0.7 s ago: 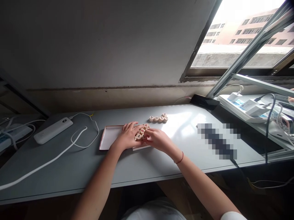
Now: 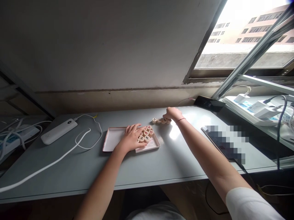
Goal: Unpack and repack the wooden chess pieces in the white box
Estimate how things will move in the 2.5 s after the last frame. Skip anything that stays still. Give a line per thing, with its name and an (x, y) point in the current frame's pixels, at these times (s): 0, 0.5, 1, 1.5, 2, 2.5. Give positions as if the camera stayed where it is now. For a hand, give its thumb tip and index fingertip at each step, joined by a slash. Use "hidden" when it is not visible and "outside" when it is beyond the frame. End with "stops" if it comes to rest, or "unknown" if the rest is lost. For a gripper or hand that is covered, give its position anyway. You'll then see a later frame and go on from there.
round wooden chess piece: (166, 116) (149, 128) (165, 126) (160, 134) (153, 136) (153, 137)
left hand: (146, 144)/(146, 128) (148, 131)/(149, 123) (153, 137)/(153, 136) (153, 140)/(152, 141) (142, 144)/(141, 128) (141, 144)/(141, 127)
right hand: (166, 118)/(167, 116) (148, 127)/(149, 126) (165, 127)/(166, 123) (160, 136)/(160, 134) (155, 140)/(154, 139) (156, 122)/(152, 119)

